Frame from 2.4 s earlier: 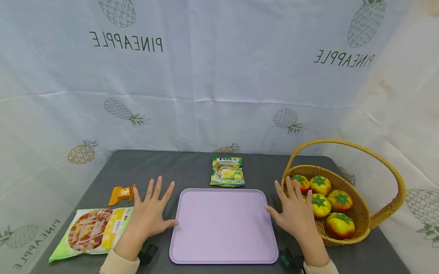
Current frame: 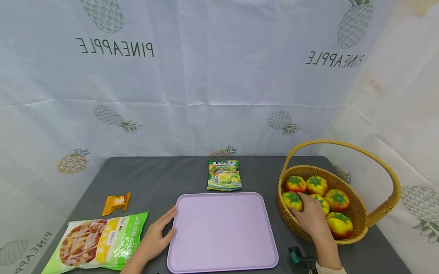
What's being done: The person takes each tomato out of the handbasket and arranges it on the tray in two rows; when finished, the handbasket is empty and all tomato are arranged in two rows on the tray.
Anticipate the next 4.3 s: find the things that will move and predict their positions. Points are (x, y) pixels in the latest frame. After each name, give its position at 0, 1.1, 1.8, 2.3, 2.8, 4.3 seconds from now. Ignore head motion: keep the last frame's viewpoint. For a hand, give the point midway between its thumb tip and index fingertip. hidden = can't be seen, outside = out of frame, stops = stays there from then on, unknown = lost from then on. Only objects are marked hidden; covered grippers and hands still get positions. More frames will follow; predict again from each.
yellow-red tomato: (292, 202) (294, 198) (289, 192) (264, 196) (231, 201) (198, 201)
right hand: (296, 204) (297, 198) (292, 194) (266, 198) (231, 202) (197, 201)

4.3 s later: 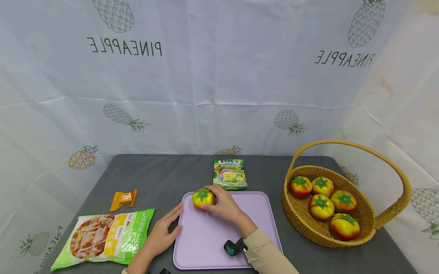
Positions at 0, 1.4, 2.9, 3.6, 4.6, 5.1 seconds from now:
right hand: (202, 199) (220, 195) (314, 194) (324, 200) (322, 204) (320, 199)

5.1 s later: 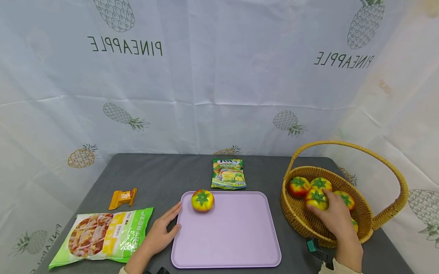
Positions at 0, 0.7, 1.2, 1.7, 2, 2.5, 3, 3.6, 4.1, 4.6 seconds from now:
yellow-red tomato: (317, 200) (302, 190) (283, 187) (256, 191) (237, 195) (226, 197) stops
right hand: (318, 199) (303, 189) (284, 187) (255, 191) (234, 196) (222, 198) (221, 198) (225, 198) (248, 195) (288, 192)

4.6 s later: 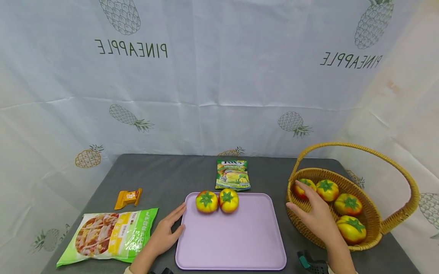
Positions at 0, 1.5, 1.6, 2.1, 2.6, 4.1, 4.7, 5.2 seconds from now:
yellow-red tomato: (351, 230) (349, 229) (349, 229) (347, 229) (346, 229) (328, 207) (304, 199) (281, 198)
right hand: (294, 194) (349, 212) (348, 213) (346, 220) (345, 223) (329, 203) (304, 197) (279, 197)

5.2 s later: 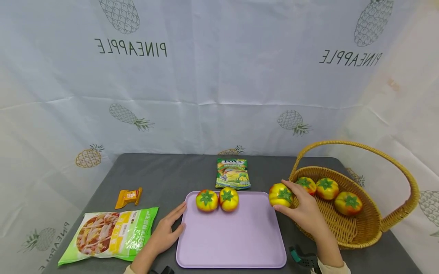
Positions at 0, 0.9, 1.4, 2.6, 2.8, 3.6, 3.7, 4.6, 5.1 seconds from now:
yellow-red tomato: (281, 196) (253, 197) (250, 198) stops
right hand: (279, 196) (249, 197) (246, 198) (248, 196) (250, 194) (281, 184) (288, 181) (306, 178) (304, 184)

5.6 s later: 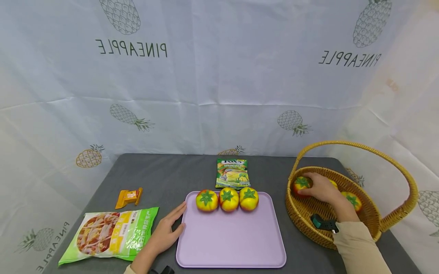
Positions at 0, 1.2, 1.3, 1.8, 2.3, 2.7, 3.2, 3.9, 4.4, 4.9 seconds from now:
yellow-red tomato: (302, 186) (284, 187) (277, 191) (246, 208) (219, 221) (207, 229) (205, 231) (201, 232) stops
right hand: (302, 185) (285, 187) (278, 191) (244, 210) (216, 222) (204, 230) (201, 232) (201, 231) (205, 227) (243, 201)

